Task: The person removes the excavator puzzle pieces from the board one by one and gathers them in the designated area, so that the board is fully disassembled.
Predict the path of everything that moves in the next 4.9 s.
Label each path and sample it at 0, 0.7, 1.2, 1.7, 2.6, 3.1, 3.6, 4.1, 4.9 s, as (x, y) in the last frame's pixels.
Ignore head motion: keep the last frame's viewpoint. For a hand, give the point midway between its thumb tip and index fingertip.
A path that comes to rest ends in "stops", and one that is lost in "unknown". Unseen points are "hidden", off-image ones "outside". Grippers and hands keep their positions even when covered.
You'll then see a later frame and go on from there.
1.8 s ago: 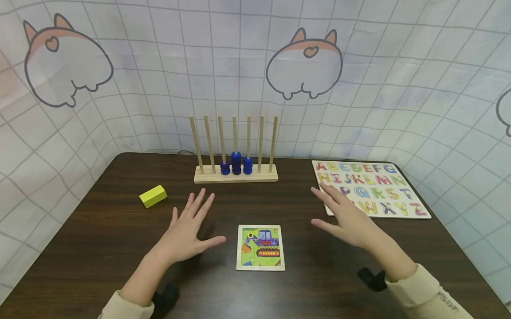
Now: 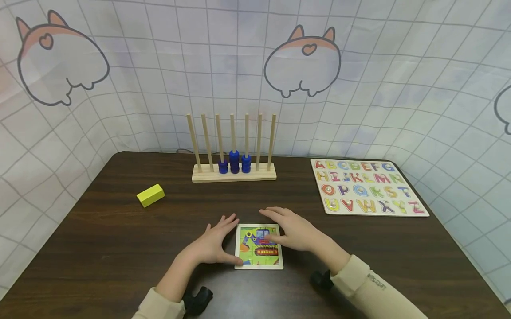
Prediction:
green corner puzzle piece with excavator arm joint: (247, 233) (247, 233) (247, 233) (247, 233) (247, 233) (247, 234) (247, 232) (248, 229) (269, 225)
right hand: (261, 222) (246, 228) (245, 233) (244, 235) (246, 237) (247, 236) (245, 233) (247, 227) (267, 223)

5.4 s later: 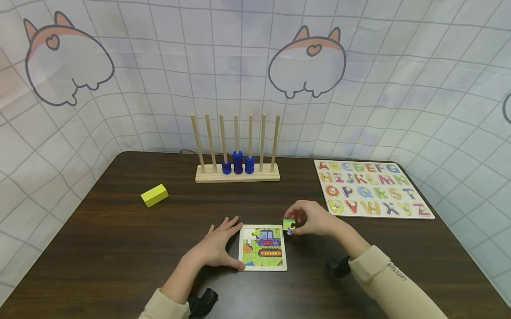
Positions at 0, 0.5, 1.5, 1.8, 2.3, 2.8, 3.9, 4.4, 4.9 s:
green corner puzzle piece with excavator arm joint: (289, 225) (304, 229) (310, 230) stops
right hand: (287, 223) (302, 226) (308, 227) (308, 226) (295, 226) (276, 227) (257, 234) stops

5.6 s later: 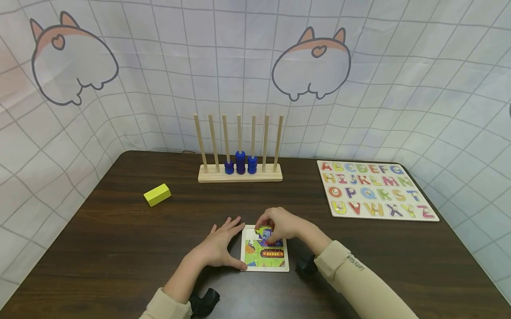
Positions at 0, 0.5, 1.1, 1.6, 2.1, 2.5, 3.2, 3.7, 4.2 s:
puzzle piece with blue excavator cab: (264, 232) (264, 232) (279, 227) (303, 224) (321, 227) (329, 230) stops
right hand: (260, 234) (259, 231) (276, 224) (299, 222) (318, 226) (325, 227) stops

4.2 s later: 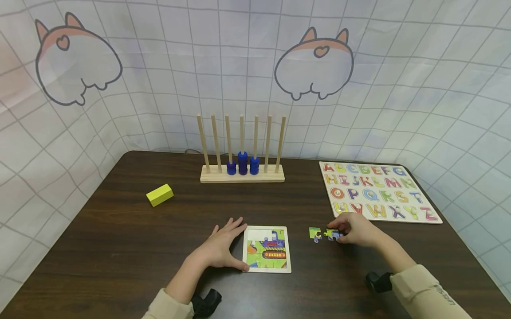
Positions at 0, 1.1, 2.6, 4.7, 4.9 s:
right hand: (328, 230) (303, 228) (274, 240) (276, 232) (277, 231)

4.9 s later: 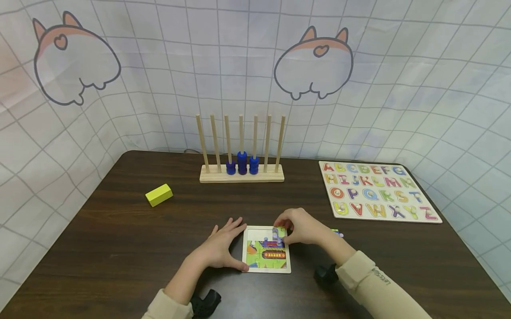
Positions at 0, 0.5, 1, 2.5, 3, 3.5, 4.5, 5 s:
green corner puzzle piece with cab edge and logo: (279, 233) (296, 229) (318, 229) (352, 235) stops
right hand: (277, 231) (294, 227) (315, 227) (348, 233) (348, 233) (341, 228) (297, 230) (274, 238)

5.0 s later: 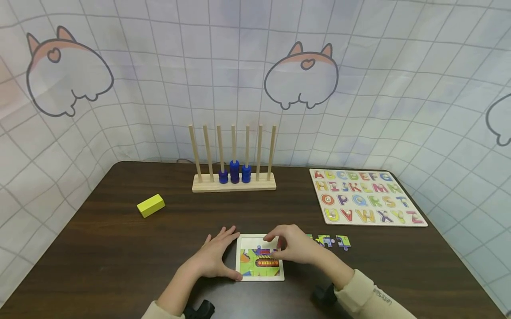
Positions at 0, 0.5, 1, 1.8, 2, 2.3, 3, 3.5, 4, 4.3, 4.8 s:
puzzle piece with orange excavator bucket: (248, 257) (248, 257) (248, 257) (247, 256) (247, 256) (247, 255) (251, 251) (270, 249) (297, 252) (306, 256) (312, 258)
right hand: (266, 244) (253, 251) (251, 254) (250, 254) (250, 253) (250, 253) (252, 250) (271, 247) (296, 250) (306, 252) (310, 255)

